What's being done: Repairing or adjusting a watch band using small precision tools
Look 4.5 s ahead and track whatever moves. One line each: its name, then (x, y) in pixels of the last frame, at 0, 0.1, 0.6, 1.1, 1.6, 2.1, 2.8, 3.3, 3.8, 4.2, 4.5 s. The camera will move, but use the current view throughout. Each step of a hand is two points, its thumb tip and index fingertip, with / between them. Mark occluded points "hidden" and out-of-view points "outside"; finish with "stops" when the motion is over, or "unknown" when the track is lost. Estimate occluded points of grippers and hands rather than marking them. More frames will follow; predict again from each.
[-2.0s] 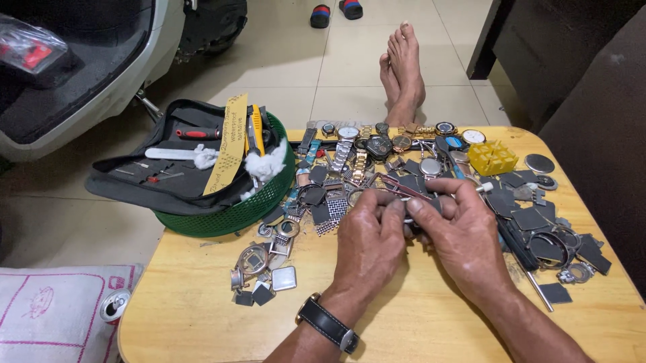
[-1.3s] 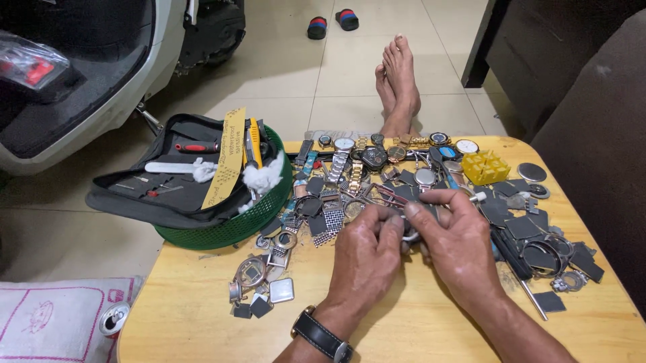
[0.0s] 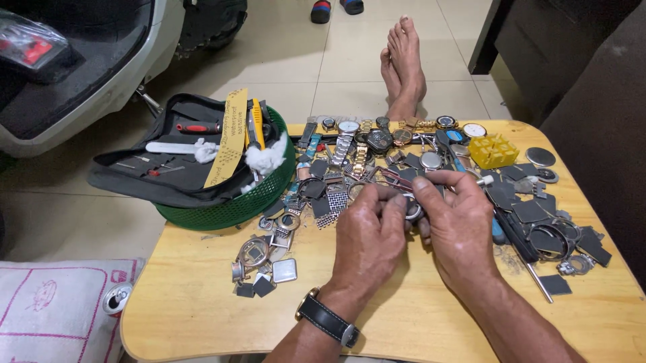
silver round watch case: (412, 209) (400, 203) (410, 209) (405, 208) (405, 208) (411, 211) (397, 207) (409, 210) (408, 213) stops
small dark gray sandpaper piece: (435, 192) (424, 195) (433, 193) (426, 195) (428, 196) (435, 192) (420, 199) (432, 194) (424, 195) stops
left hand: (396, 199)/(403, 200) (385, 194)/(392, 194) (394, 200)/(401, 200) (389, 200)/(396, 200) (390, 201)/(398, 198) (399, 202)/(406, 200) (384, 196)/(391, 193) (393, 200)/(403, 200) (387, 201)/(393, 191) (392, 201)/(395, 187) (394, 203)/(395, 186)
right hand: (422, 183)/(432, 174) (411, 191)/(426, 179) (419, 184)/(430, 177) (415, 186)/(428, 176) (413, 190)/(427, 178) (422, 183)/(434, 175) (401, 197)/(418, 180) (418, 187)/(430, 176) stops

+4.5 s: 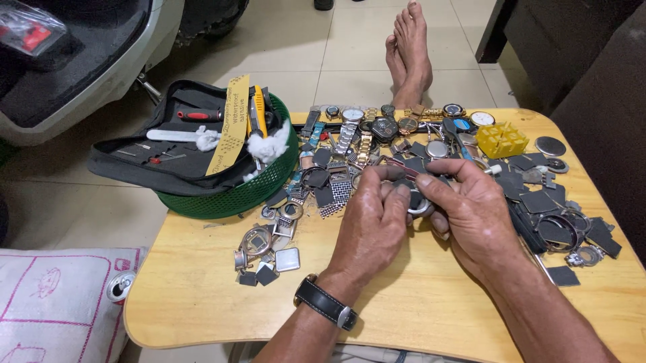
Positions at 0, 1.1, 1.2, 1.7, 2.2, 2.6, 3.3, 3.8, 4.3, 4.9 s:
silver round watch case: (418, 203) (424, 203) (412, 198) (405, 192) (393, 185) (401, 191) stops
small dark gray sandpaper piece: (429, 182) (440, 181) (433, 181) (420, 195) (414, 194) (426, 186) (425, 185) (427, 179) (418, 182) (425, 178)
left hand: (399, 190)/(400, 173) (415, 194)/(422, 190) (399, 189)/(405, 187) (392, 186)/(399, 187) (379, 183)/(383, 170) (387, 185)/(392, 185) (385, 184)/(390, 183) stops
right hand: (424, 178)/(434, 166) (428, 175)/(437, 164) (419, 182)/(430, 165) (420, 181)/(425, 174) (419, 184)/(422, 171) (414, 183)/(427, 165) (411, 185)/(425, 164) (416, 179)/(427, 164) (404, 183)/(419, 163) (411, 178)/(424, 163)

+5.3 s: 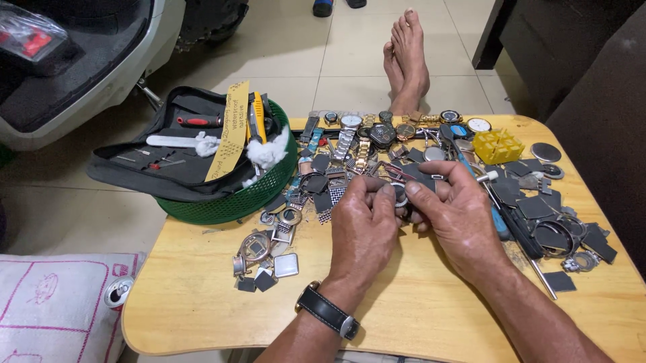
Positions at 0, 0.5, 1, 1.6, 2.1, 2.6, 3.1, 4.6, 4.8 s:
left hand: (383, 188)/(388, 189) (381, 187)/(387, 184) (391, 191)/(394, 188) (397, 191)/(401, 190) (387, 187)/(390, 185) (390, 190)/(394, 188) (388, 192)/(389, 189) (394, 193)/(402, 189) (396, 195)/(405, 194)
right hand: (411, 186)/(425, 169) (412, 190)/(413, 176) (420, 182)/(427, 168) (423, 181)/(432, 165) (410, 188)/(422, 171) (418, 182)/(428, 168) (409, 188)/(420, 172) (421, 181)/(434, 167) (423, 180)/(437, 164)

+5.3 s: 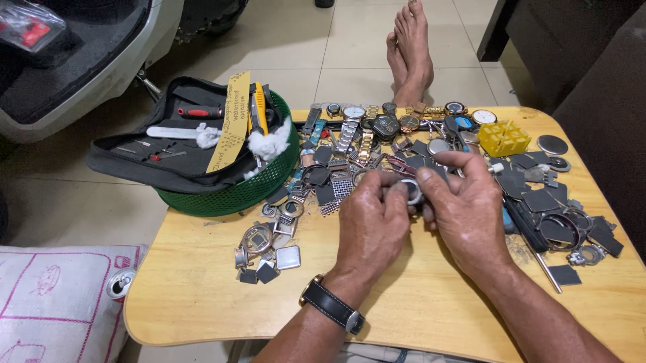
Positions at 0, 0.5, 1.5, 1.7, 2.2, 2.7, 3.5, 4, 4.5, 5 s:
right hand: (427, 172)/(440, 157) (419, 179)/(434, 157) (419, 176)/(435, 157) (418, 177)/(429, 162) (424, 178)/(433, 161) (424, 177)/(437, 162) (424, 177)/(435, 164) (422, 177)/(432, 164) (415, 180)/(424, 167) (421, 178)/(432, 166)

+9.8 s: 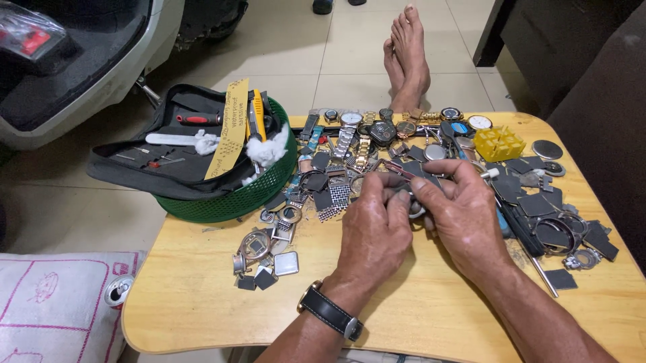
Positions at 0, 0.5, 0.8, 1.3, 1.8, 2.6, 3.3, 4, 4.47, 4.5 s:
silver round watch case: (416, 205) (417, 205) (415, 203) (417, 204) (408, 198) (416, 201) (410, 196) (406, 197) (405, 192) (409, 195)
left hand: (403, 194)/(403, 184) (407, 194)/(407, 184) (405, 194)/(409, 186) (406, 195)/(410, 198) (390, 188)/(400, 187) (405, 191)/(408, 193) (397, 189)/(400, 189) stops

